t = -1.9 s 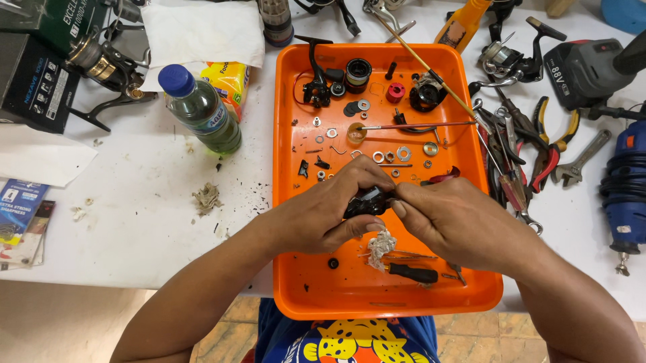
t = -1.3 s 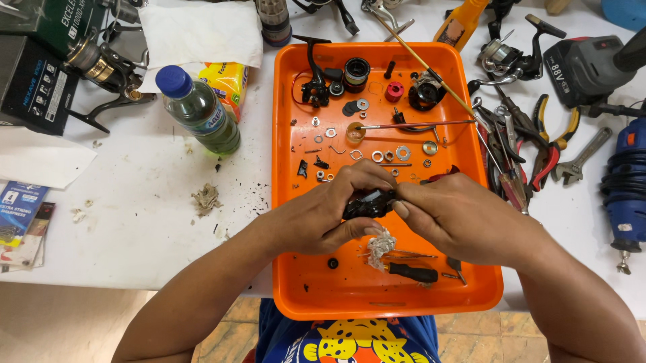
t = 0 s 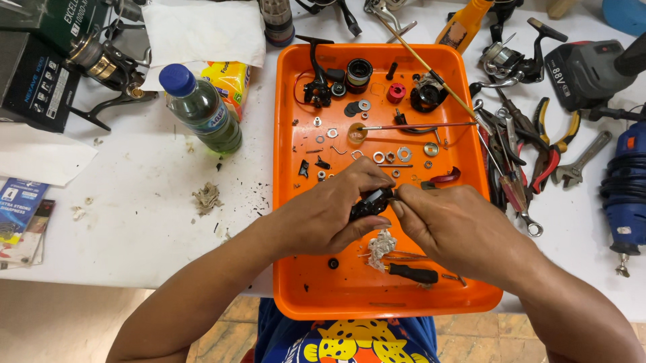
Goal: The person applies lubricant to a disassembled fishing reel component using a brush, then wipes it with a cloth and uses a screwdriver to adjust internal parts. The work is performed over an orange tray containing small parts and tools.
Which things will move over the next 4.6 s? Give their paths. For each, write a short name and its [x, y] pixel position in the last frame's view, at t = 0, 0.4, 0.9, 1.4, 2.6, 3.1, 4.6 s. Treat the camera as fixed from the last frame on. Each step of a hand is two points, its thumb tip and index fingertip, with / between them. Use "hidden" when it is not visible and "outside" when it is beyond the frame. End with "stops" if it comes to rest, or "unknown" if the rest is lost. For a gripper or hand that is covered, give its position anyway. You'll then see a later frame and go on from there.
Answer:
black fishing reel body part: [370, 204] [369, 204] [370, 207] [371, 204] [370, 195] [360, 210] [363, 219]
small screwdriver with black and yellow handle: hidden hidden hidden hidden hidden [392, 211] [454, 216]
left hand: [382, 225]/[384, 184] [378, 223]/[386, 192] [376, 226]/[386, 195] [379, 224]/[383, 183] [379, 214]/[387, 179] [389, 244]/[385, 199] [376, 226]/[366, 215]
right hand: [395, 212]/[414, 218] [397, 214]/[419, 222] [397, 216]/[411, 223] [396, 213]/[417, 217] [427, 191]/[431, 194] [403, 212]/[394, 201] [399, 211]/[396, 212]

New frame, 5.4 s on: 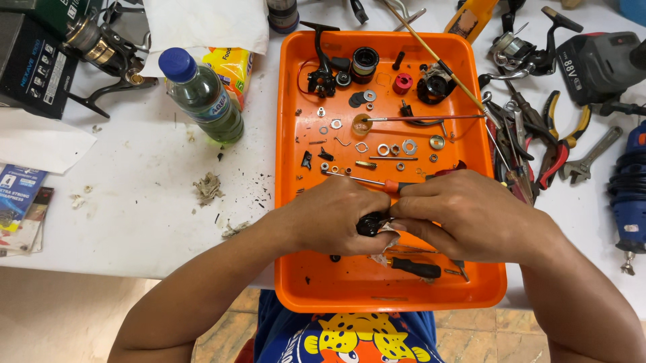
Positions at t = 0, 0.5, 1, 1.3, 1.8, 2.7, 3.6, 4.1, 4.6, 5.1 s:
black fishing reel body part: [372, 223] [376, 213] [377, 214] [376, 214] [378, 217] [380, 222] [377, 186] [374, 187] [379, 189] [380, 195]
small screwdriver with black and yellow handle: [394, 221] [402, 211] [401, 209] [401, 210] [403, 215] [429, 214] [407, 194] [402, 194] [476, 205] [410, 203]
left hand: [392, 233]/[368, 224] [400, 249]/[403, 212] [399, 234]/[385, 219] [400, 233]/[388, 222] [403, 243]/[386, 227] [402, 255]/[391, 230] [386, 198]/[394, 179] [375, 198]/[390, 177] [384, 205]/[389, 182] [385, 211]/[394, 190]
right hand: [400, 223]/[393, 222] [411, 215]/[407, 206] [409, 214]/[410, 211] [406, 216]/[406, 211] [409, 221]/[414, 223] [407, 226]/[430, 233] [407, 198]/[408, 190] [401, 196]/[401, 192] [412, 196]/[421, 198] [411, 207]/[417, 205]

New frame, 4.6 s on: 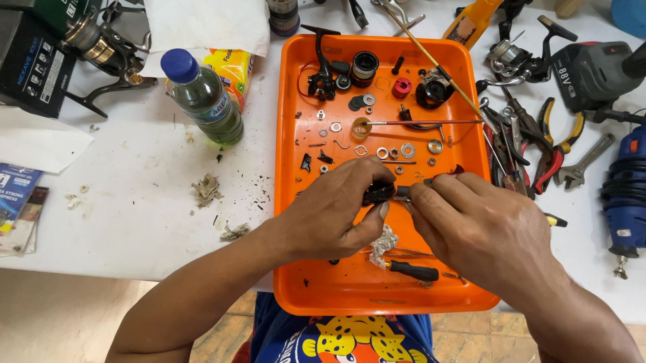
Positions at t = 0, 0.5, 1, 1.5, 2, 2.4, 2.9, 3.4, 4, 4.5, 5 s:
black fishing reel body part: [378, 192] [380, 197] [383, 187] [377, 185] [363, 174] [346, 157] [329, 143] [315, 149] stops
small screwdriver with black and yellow handle: [474, 208] [409, 206] [404, 198] [399, 198] [405, 188] [383, 180] [367, 162] [349, 157] hidden hidden hidden
left hand: [383, 208]/[388, 184] [385, 213]/[394, 193] [389, 196]/[400, 186] [379, 197]/[390, 186] [363, 189]/[373, 175] [337, 168]/[345, 147] [324, 151]/[331, 133] [304, 153]/[302, 139] [304, 150]/[304, 138] [307, 152]/[310, 131] [306, 156]/[306, 139]
right hand: [411, 199]/[420, 201] [410, 210]/[416, 208] [410, 199]/[416, 198] [402, 200]/[409, 198] [410, 188]/[412, 187] [387, 187]/[390, 186] [371, 169]/[386, 184] [351, 167]/[365, 174] [345, 165]/[358, 166] [346, 164]/[358, 167] [342, 167]/[356, 169]

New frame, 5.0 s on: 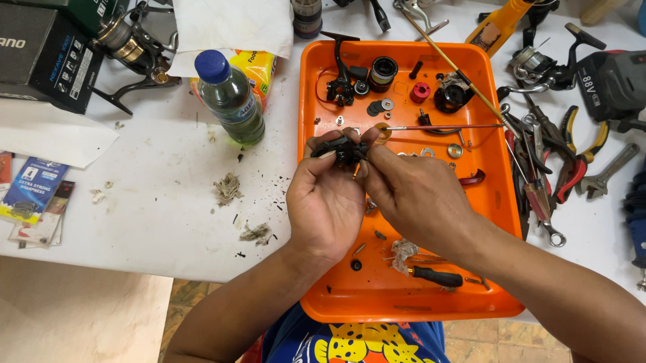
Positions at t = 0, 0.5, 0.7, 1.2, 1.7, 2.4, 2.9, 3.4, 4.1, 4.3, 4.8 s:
black fishing reel body part: [342, 150] [340, 152] [339, 153] [342, 155] [353, 159] [357, 163] stops
small screwdriver with black and yellow handle: hidden hidden hidden [370, 161] [390, 167] hidden hidden hidden hidden hidden hidden
left hand: [333, 159]/[334, 142] [331, 161]/[331, 145] [332, 160]/[332, 145] [331, 162]/[338, 145] [346, 167]/[351, 146] [353, 174]/[358, 153] [355, 174]/[358, 154] [356, 177]/[359, 157] [355, 176]/[352, 159] [358, 177]/[357, 160] [357, 174]/[357, 157]
right hand: [366, 171]/[379, 173] [366, 173]/[379, 176] [364, 171]/[379, 181] [369, 171]/[391, 179] [387, 176]/[406, 178] [389, 176]/[403, 181] [390, 174]/[406, 183] [388, 179]/[401, 183] [384, 180]/[394, 177] [387, 185]/[403, 184] [390, 175]/[403, 187]

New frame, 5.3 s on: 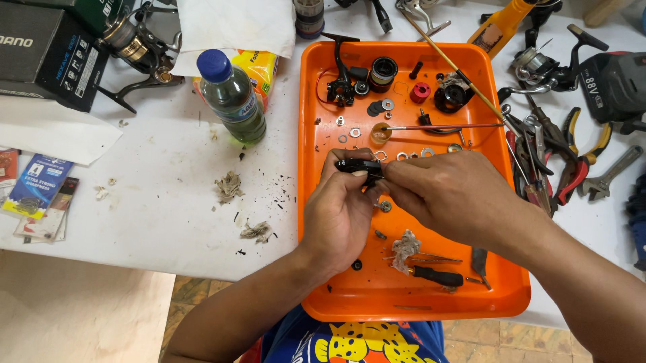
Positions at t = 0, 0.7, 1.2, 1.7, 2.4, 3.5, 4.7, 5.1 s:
black fishing reel body part: [360, 168] [362, 169] [364, 169] [369, 173] [367, 174] [370, 179] [367, 172] [377, 174]
small screwdriver with black and yellow handle: hidden hidden hidden hidden [391, 191] hidden [408, 196] [435, 183]
left hand: [360, 175]/[360, 160] [361, 176]/[363, 162] [361, 176]/[364, 161] [368, 182]/[370, 164] [364, 186]/[363, 169] [365, 193]/[365, 168] [358, 186]/[354, 166] [362, 182]/[361, 168]
right hand: [389, 184]/[409, 187] [391, 186]/[410, 191] [390, 181]/[412, 188] [396, 189]/[409, 194] [395, 188]/[408, 194] [393, 191]/[408, 196] [408, 206]/[426, 208] [395, 193]/[408, 162]

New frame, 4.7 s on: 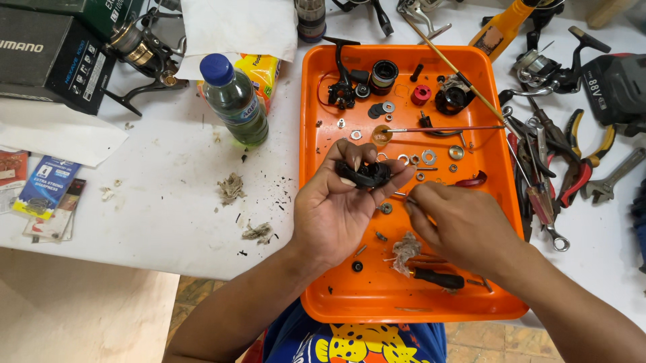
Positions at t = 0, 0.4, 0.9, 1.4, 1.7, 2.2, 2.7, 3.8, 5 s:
black fishing reel body part: [365, 174] [375, 176] [390, 179] [389, 184] [389, 185] [388, 183] [390, 179] [386, 170] [390, 180]
small screwdriver with black and yellow handle: [408, 199] [434, 185] [435, 189] [432, 195] [432, 196] [430, 194] [431, 186] hidden hidden
left hand: [356, 188]/[353, 169] [360, 184]/[359, 170] [371, 180]/[377, 168] [368, 190]/[372, 178] [371, 191]/[371, 177] [370, 189]/[368, 177] [372, 175]/[376, 168] [374, 163]/[387, 163] [377, 169]/[398, 177]
right hand: [408, 208]/[426, 210] [394, 195]/[406, 164] [397, 196]/[410, 165] [397, 200]/[409, 170] [396, 202]/[410, 171] [396, 200]/[405, 170] [396, 193]/[406, 167] [404, 180]/[424, 186] [407, 198]/[413, 187]

